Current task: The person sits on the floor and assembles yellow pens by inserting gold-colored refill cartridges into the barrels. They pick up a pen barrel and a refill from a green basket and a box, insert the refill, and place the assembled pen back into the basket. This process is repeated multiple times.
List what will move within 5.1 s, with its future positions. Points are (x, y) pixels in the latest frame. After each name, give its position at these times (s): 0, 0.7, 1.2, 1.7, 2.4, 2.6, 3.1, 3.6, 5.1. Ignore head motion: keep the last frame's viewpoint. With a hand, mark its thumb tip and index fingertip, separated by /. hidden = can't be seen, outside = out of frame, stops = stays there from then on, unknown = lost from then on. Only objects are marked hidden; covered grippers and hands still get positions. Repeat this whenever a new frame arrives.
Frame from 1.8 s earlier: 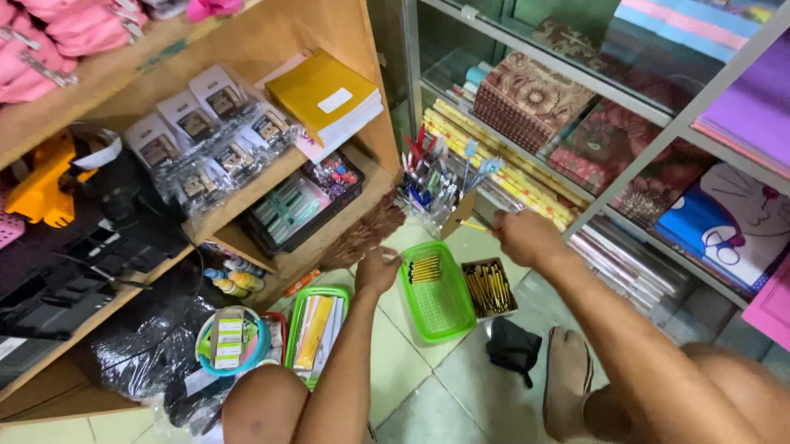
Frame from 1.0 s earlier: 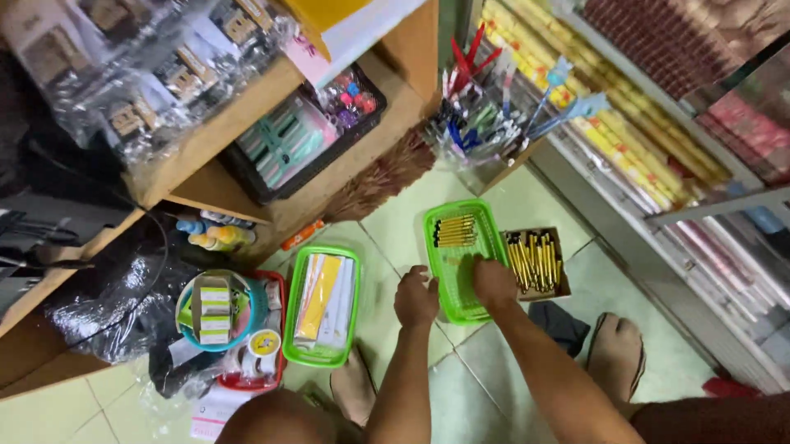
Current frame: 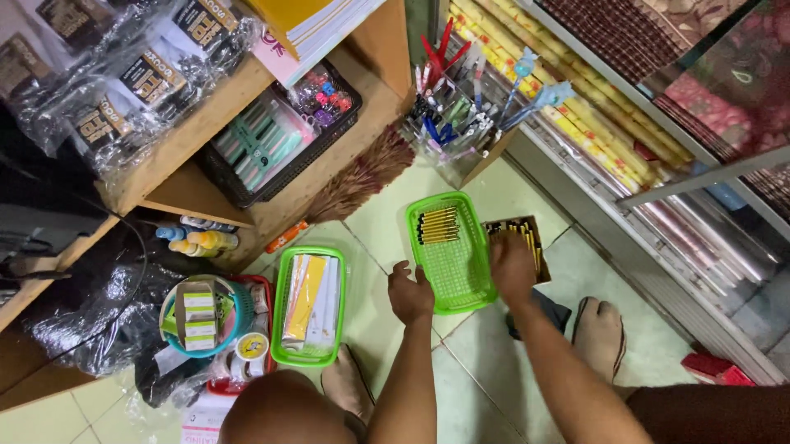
yellow pen: hidden (510, 200) (585, 281) (568, 286) (524, 281) (525, 289) (516, 306) (551, 299) (545, 326)
gold pen cap: hidden hidden hidden hidden (660, 275) (663, 284) (657, 296) (654, 292) (624, 327)
left hand: (419, 270)/(407, 265) (435, 223)/(425, 208) (590, 314)/(587, 289) (574, 322)/(575, 288) (519, 289)/(540, 283) (530, 292)/(549, 274) (504, 297)/(546, 294) (556, 324)/(556, 285) (556, 331)/(568, 301)
right hand: (495, 245)/(494, 234) (535, 224)/(526, 214) (618, 280)/(612, 302) (578, 268)/(579, 300) (682, 300)/(661, 267) (690, 307)/(667, 266) (689, 328)/(665, 288) (693, 307)/(696, 312) (648, 345)/(618, 308)

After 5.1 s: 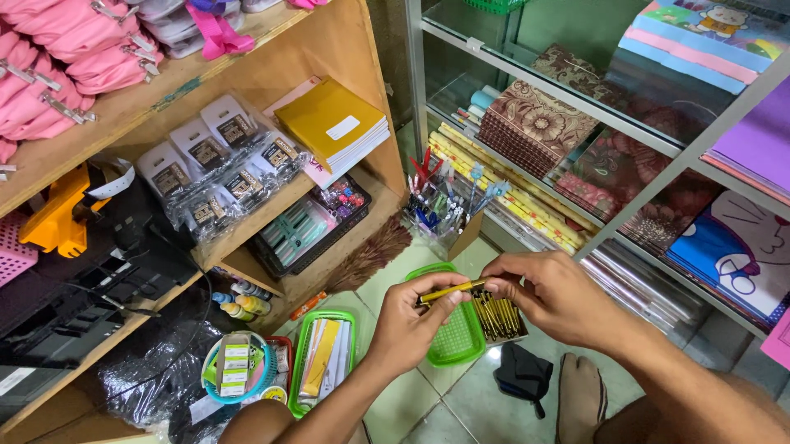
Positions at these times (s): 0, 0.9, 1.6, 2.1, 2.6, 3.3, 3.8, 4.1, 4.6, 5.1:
yellow pen: (449, 291) (447, 282) (444, 266) (462, 269) (459, 264) (466, 279) (471, 274) (467, 273) (446, 286) (443, 289)
gold pen cap: (480, 282) (473, 276) (473, 273) hidden hidden hidden hidden hidden (431, 264) (440, 261)
left hand: (457, 296)/(466, 284) (445, 287)/(448, 282) (440, 277)/(443, 271) (452, 289)/(450, 281) (442, 279)/(440, 263) (452, 293)/(455, 280) (462, 301)/(461, 283) (456, 297)/(454, 278) (441, 282)/(441, 277) (446, 284)/(457, 272)
right hand: (488, 287)/(480, 276) (482, 279)/(482, 284) (478, 284)/(477, 276) (485, 273)/(484, 244) (495, 264)/(492, 252) (482, 273)/(481, 259) (492, 264)/(487, 247) (491, 261)/(491, 248) (458, 308)/(461, 310) (478, 281)/(475, 272)

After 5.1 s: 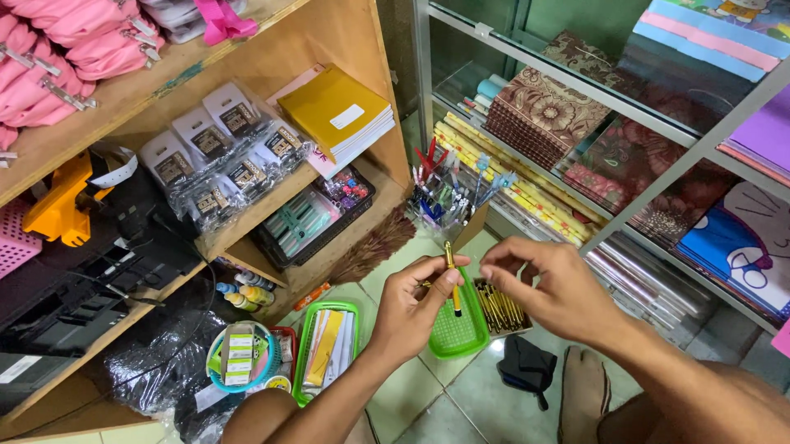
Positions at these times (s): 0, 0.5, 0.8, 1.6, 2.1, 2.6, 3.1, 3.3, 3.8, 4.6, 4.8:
yellow pen: (453, 281) (465, 294) (466, 274) (468, 296) (443, 322) (439, 314) (434, 301) (433, 295) stops
gold pen cap: (449, 253) (467, 265) (470, 264) hidden hidden hidden hidden hidden hidden hidden hidden
left hand: (456, 276)/(467, 264) (470, 284)/(477, 279) (470, 289)/(467, 274) (456, 299)/(455, 295) (435, 325)/(438, 324) (422, 321)/(409, 312) (420, 322)/(413, 314) (419, 319)/(411, 312) (437, 320)/(429, 304) (415, 351)/(414, 337) (418, 307)/(413, 293)
right hand: (489, 273)/(486, 265) (491, 274)/(474, 250) (488, 285)/(474, 252) (497, 298)/(486, 293) (456, 322)/(453, 321) (458, 323)/(458, 317) (447, 324)/(439, 305) (445, 313)/(442, 299) (489, 317)/(492, 313) (495, 302)/(502, 303) (480, 256)/(478, 255)

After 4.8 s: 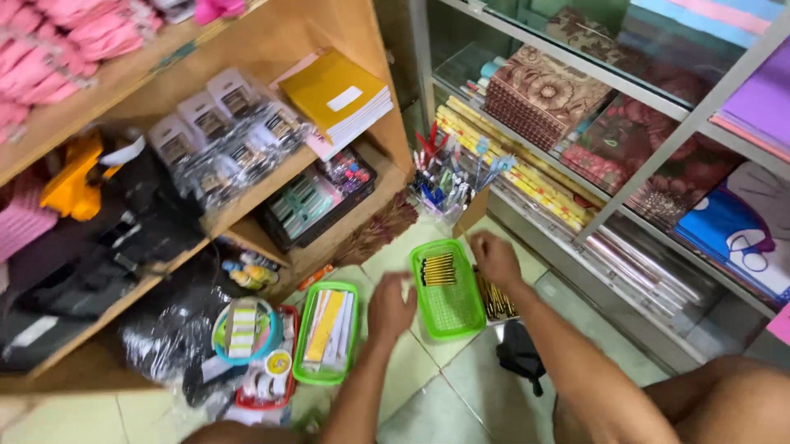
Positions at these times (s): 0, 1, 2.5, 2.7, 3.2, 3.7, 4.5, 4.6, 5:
yellow pen: (468, 239) (455, 272) (485, 263) (474, 259) (450, 232) (462, 234) (456, 243) stops
gold pen cap: hidden hidden (495, 261) (490, 261) (497, 238) (501, 236) (497, 240) stops
left hand: (413, 289)/(408, 275) (450, 287)/(450, 271) (482, 271)/(479, 259) (478, 265)/(477, 247) (453, 238)/(457, 228) (463, 242)/(468, 229) (462, 248)/(462, 235) stops
right hand: (475, 240)/(474, 239) (473, 259)/(477, 279) (496, 271)/(492, 265) (497, 271)/(487, 269) (508, 247)/(497, 246) (511, 246)/(505, 246) (504, 249)/(499, 246) stops

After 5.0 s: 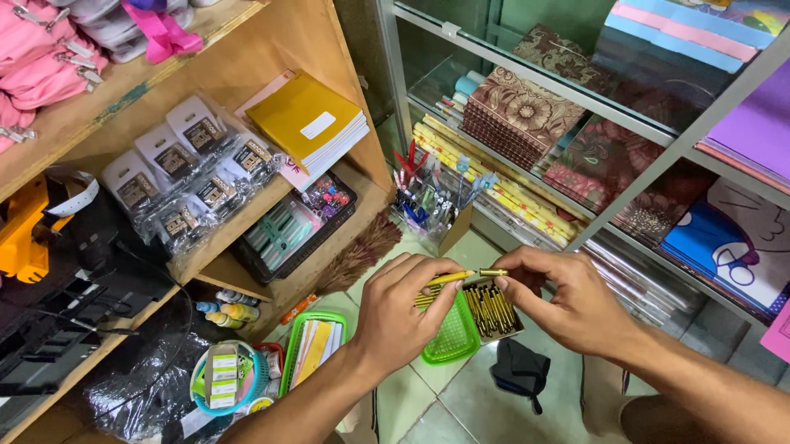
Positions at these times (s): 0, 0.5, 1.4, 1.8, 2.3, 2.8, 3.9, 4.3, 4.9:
yellow pen: (452, 277) (463, 286) (464, 289) (468, 285) (466, 281) (477, 278) (483, 279) (482, 274) (480, 287)
gold pen cap: (492, 273) (491, 284) (493, 290) (497, 287) hidden hidden hidden hidden hidden
left hand: (455, 286)/(454, 269) (463, 296)/(466, 280) (473, 294)/(465, 286) (466, 279)/(455, 284) (456, 269)/(463, 262) (464, 274)/(474, 261) (466, 272)/(474, 263) (480, 280)/(486, 277) (464, 274)/(485, 274)
right hand: (502, 281)/(498, 272) (492, 296)/(484, 286) (487, 301)/(480, 290) (488, 300)/(481, 287) (498, 287)/(491, 298) (475, 299)/(503, 313) (483, 302)/(498, 306) (475, 298)/(494, 310) (486, 315)/(517, 340)

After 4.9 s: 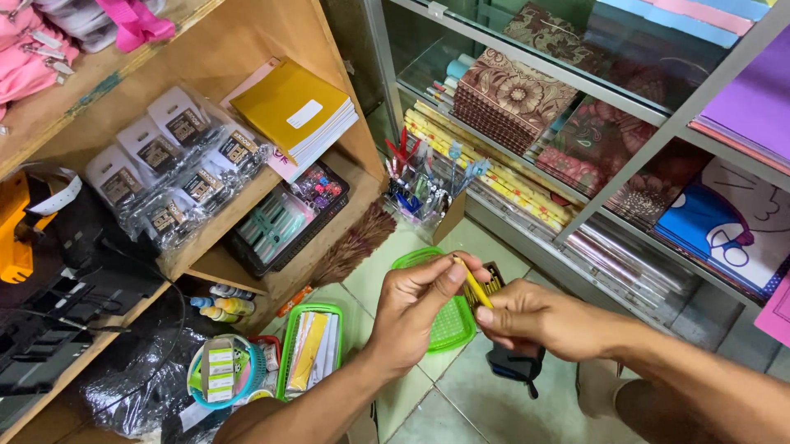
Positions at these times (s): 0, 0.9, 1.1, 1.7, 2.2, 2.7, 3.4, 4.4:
yellow pen: (474, 282) (476, 282) (468, 275) (471, 264) (452, 237) (451, 251) (461, 258) (459, 270)
gold pen cap: hidden hidden hidden hidden hidden (519, 237) (505, 249) (502, 263)
left hand: (457, 271)/(479, 269) (481, 282)/(491, 273) (468, 270)/(477, 254) (468, 272)/(481, 259) (446, 255)/(448, 243) (452, 261)/(454, 247) (460, 270)/(462, 252) (465, 279)/(467, 270)
right hand: (481, 311)/(514, 336) (473, 308)/(490, 314) (471, 308)/(493, 310) (475, 292)/(479, 308) (523, 249)/(492, 230) (512, 253)/(511, 234) (501, 261)/(493, 243) (497, 274)/(487, 263)

